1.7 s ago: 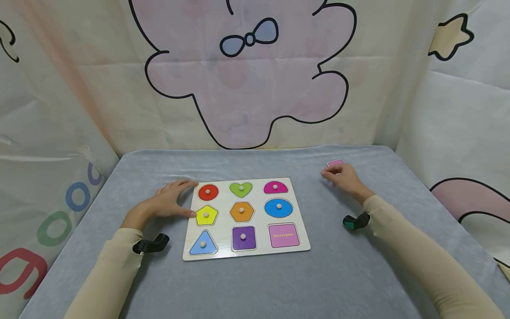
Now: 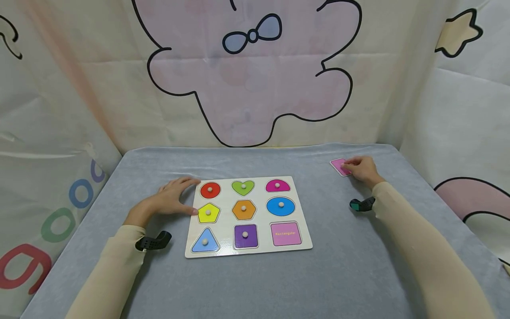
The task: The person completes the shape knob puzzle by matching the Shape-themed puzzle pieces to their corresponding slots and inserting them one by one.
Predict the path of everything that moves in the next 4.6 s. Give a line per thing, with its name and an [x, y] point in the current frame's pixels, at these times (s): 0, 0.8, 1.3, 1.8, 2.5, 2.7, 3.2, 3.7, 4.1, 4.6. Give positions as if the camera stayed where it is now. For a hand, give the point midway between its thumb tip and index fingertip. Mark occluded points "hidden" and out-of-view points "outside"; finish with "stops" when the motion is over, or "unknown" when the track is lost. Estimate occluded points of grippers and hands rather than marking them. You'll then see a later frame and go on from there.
pink rectangle puzzle piece: [343, 167] [343, 166] [344, 166] [343, 167] [339, 169] [337, 170] [334, 172] [331, 177] [327, 180] [324, 185]
right hand: [348, 166] [349, 166] [350, 165] [349, 166] [344, 167] [343, 168] [339, 171] [335, 176] [332, 179] [328, 185]

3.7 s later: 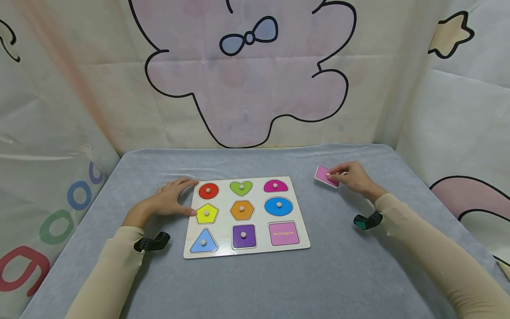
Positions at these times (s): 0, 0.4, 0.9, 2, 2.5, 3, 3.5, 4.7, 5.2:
pink rectangle puzzle piece: [328, 176] [324, 179] [321, 185] [308, 197] [304, 203] [297, 212] [291, 222] [285, 232] [283, 232]
right hand: [332, 176] [329, 179] [325, 184] [312, 196] [306, 203] [300, 213] [294, 223] [287, 235] [285, 235]

